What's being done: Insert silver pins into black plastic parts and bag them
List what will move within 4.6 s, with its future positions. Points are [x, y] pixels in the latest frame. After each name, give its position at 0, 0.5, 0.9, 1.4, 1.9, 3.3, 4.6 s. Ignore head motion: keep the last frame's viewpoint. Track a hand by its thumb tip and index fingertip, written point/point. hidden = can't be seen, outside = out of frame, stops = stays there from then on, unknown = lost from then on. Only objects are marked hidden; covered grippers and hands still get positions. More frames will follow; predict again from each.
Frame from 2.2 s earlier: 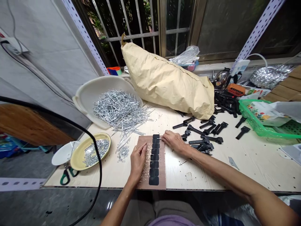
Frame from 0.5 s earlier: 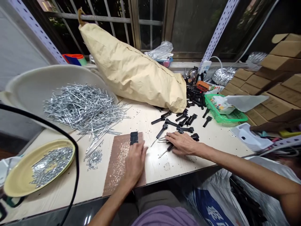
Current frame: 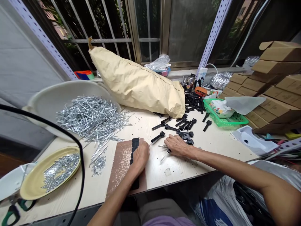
bunch of black plastic parts with pins: [182, 139] [193, 136] hidden hidden hidden hidden hidden
black plastic part with silver pin: [158, 137] [158, 137] [158, 137] [300, 156] hidden hidden hidden
bunch of black plastic parts: [175, 125] [175, 125] [175, 125] [175, 125] [175, 125] [156, 121] [153, 133]
left hand: [147, 146]/[147, 148] [151, 137]/[149, 131] [155, 147]/[152, 142] [155, 152]/[152, 147] [152, 152]/[152, 147] [160, 123]/[162, 123] [161, 134]/[159, 131]
right hand: [169, 148]/[167, 145] [177, 137]/[176, 134] [221, 156]/[215, 146] [266, 156]/[258, 146] [189, 138]/[185, 136] [173, 121]/[172, 120] [188, 121]/[184, 122]

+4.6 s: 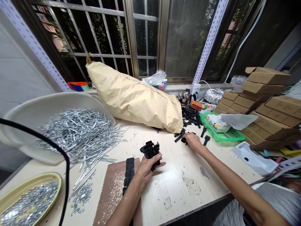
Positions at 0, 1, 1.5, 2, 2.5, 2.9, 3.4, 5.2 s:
bunch of black plastic parts: [151, 153] [86, 182] [81, 182] [92, 180] [88, 188] [73, 198] [67, 188] [74, 182]
silver pin: hidden [111, 149] [118, 141] [91, 152] [84, 172] hidden hidden hidden
left hand: [161, 155]/[158, 151] [100, 180]/[103, 175] [93, 180]/[97, 175] [100, 183]/[103, 179] [94, 187]/[94, 181] [83, 191]/[83, 183] [80, 187]/[85, 179] [85, 184]/[85, 177]
right hand: [187, 137]/[183, 138] [113, 148]/[114, 154] [120, 142]/[118, 139] [91, 162]/[89, 145] [90, 170]/[85, 167] [105, 158]/[105, 158] [107, 156]/[107, 157] [119, 153]/[119, 155]

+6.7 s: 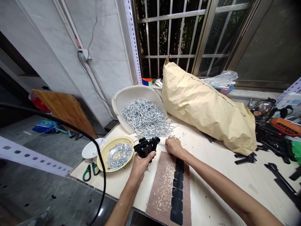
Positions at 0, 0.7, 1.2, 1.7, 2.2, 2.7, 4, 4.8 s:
bunch of black plastic parts: [147, 147] [155, 146] [147, 143] [158, 146] [160, 146] [165, 147] [158, 131] [160, 128]
left hand: [155, 152]/[153, 150] [162, 153]/[160, 151] [155, 149]/[153, 148] [160, 151]/[159, 149] [165, 154]/[164, 153] [168, 154]/[166, 154] [168, 135]/[165, 130] [171, 134]/[167, 130]
right hand: [169, 143]/[167, 145] [164, 140]/[161, 138] [171, 146]/[170, 149] [173, 131]/[171, 132] [167, 135]/[162, 139] [163, 135]/[158, 133] [167, 141]/[163, 136] [189, 146]/[184, 141]

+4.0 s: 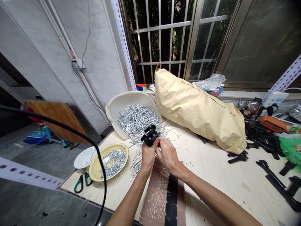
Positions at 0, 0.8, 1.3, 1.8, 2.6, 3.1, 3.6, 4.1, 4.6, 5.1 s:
bunch of black plastic parts: [150, 136] [152, 133] [180, 143] stops
black plastic part with silver pin: hidden hidden hidden hidden [180, 177] [168, 183] [169, 187] [174, 188] [177, 187] [177, 188]
left hand: [160, 140]/[157, 134] [163, 138]/[159, 134] [182, 149]/[181, 136] [205, 180]/[221, 172] [138, 185]/[140, 184] [138, 180]/[139, 181] [147, 178]/[147, 179] [150, 178]/[151, 175] [154, 180]/[154, 177] [155, 181]/[155, 178]
right hand: [159, 146]/[156, 141] [181, 149]/[176, 145] [210, 154]/[209, 146] unknown

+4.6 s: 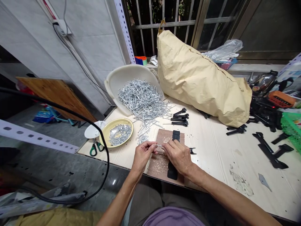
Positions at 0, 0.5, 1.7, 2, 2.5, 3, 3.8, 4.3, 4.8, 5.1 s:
black plastic part with silver pin: [178, 149] [178, 151] [192, 155] [190, 154] [190, 142] [203, 148] [209, 149] stops
black plastic part with silver pin: hidden hidden hidden hidden hidden hidden [177, 120] [175, 142] [171, 150] [174, 149]
left hand: [157, 145]/[157, 144] [158, 146]/[158, 144] [164, 143]/[161, 137] [163, 143]/[159, 137] [163, 142]/[159, 137] [163, 143]/[159, 138] [147, 148]/[148, 148] [145, 154]/[149, 151] [150, 147]/[151, 148] [153, 145]/[153, 145]
right hand: [165, 147]/[165, 148] [164, 148]/[165, 149] [183, 151]/[182, 154] [182, 144]/[183, 143] [181, 141]/[181, 144] [191, 140]/[192, 141] [174, 123]/[171, 121] [168, 142]/[162, 140] [160, 150]/[156, 148] [162, 148]/[159, 147]

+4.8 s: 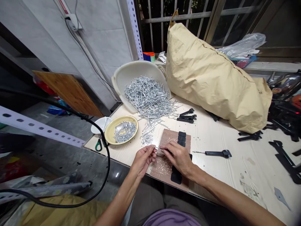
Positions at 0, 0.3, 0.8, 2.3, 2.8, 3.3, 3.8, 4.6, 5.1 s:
black plastic part with silver pin: [177, 153] [180, 152] [183, 154] [202, 152] [202, 145] [208, 150] [214, 155] [214, 155] hidden
black plastic part with silver pin: hidden hidden hidden hidden hidden hidden hidden [185, 119] [180, 130]
right hand: [165, 151]/[161, 149] [167, 149]/[164, 148] [168, 149]/[169, 151] [186, 155]/[187, 159] [186, 148]/[186, 151] [194, 150]/[193, 152] [199, 120]/[192, 133] [176, 121]/[177, 122] [176, 130]/[173, 129]

